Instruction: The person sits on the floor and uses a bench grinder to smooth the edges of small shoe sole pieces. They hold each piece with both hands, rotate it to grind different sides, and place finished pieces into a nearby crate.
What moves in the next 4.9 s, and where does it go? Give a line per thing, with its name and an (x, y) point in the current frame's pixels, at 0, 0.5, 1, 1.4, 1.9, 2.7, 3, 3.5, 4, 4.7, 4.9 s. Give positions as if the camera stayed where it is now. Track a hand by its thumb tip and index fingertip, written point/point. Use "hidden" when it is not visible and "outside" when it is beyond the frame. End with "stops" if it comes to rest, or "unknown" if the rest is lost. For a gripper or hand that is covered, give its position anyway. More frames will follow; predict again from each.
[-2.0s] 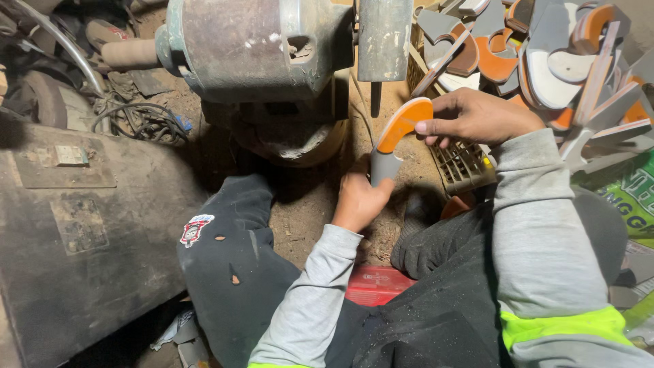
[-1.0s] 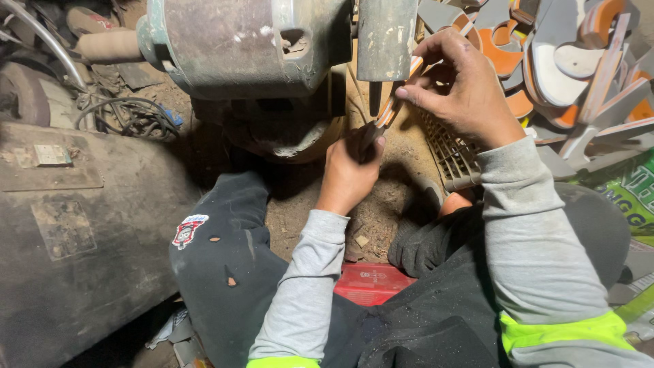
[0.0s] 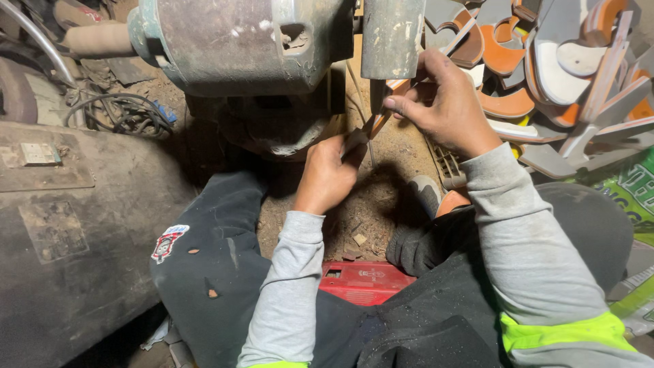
curved orange and grey sole piece: (379, 121) (364, 145) (390, 110) (387, 110) (379, 122) (377, 118) (389, 111) (384, 114) (371, 130) (382, 123) (388, 116)
left hand: (360, 149)/(360, 141) (337, 168)/(340, 167) (383, 140)/(371, 134) (381, 137)/(376, 131) (358, 153)/(363, 137) (347, 164)/(345, 137) (381, 146)/(375, 135) (365, 147)/(365, 132) (339, 156)/(338, 163) (359, 147)/(363, 137) (365, 137)/(370, 133)
right hand: (390, 102)/(411, 76) (379, 133)/(395, 117) (401, 94)/(423, 52) (398, 90)/(421, 51) (387, 104)/(412, 68) (398, 119)/(417, 81) (404, 96)/(422, 54) (395, 93)/(419, 57) (382, 117)/(402, 91) (414, 106)/(425, 80) (408, 90)/(427, 59)

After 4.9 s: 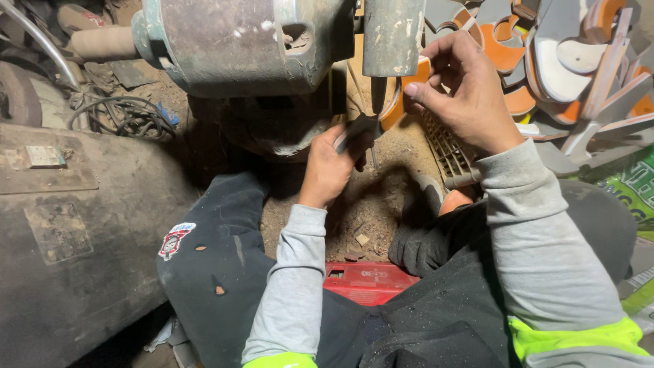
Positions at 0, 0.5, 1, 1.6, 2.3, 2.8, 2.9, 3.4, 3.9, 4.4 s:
curved orange and grey sole piece: (389, 116) (369, 134) (380, 130) (361, 145) (388, 125) (380, 125) (372, 129) (357, 146) (390, 126) (385, 123)
left hand: (367, 136)/(371, 133) (339, 141)/(340, 141) (348, 141)/(354, 132) (326, 146)/(331, 141) (354, 140)/(363, 128) (344, 139)/(350, 122) (340, 141)/(345, 127) (329, 148)/(327, 133) (348, 135)/(366, 126) (349, 132)/(361, 124)
right hand: (409, 89)/(428, 58) (389, 117)/(404, 99) (420, 100)/(424, 85) (392, 128)/(400, 116) (418, 85)/(421, 81) (403, 87)/(408, 84) (399, 93)/(403, 90) (393, 145)/(395, 136) (416, 76)/(422, 82) (408, 69)/(415, 77)

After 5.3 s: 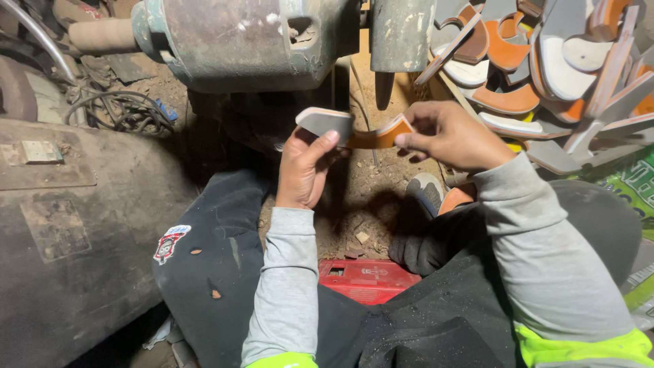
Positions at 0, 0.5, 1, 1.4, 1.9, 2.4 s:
curved orange and grey sole piece: (360, 140) (392, 117) (384, 120) (365, 139) (378, 129) (372, 125)
left hand: (330, 136)/(329, 122) (360, 132)/(376, 126) (344, 133)/(359, 130) (330, 139)/(337, 136) (347, 135)/(354, 128) (341, 134)/(349, 128)
right hand: (398, 139)/(398, 138) (424, 71)/(433, 78) (411, 83)/(425, 91) (392, 121)/(410, 123) (418, 116)/(424, 112) (404, 103)/(414, 97)

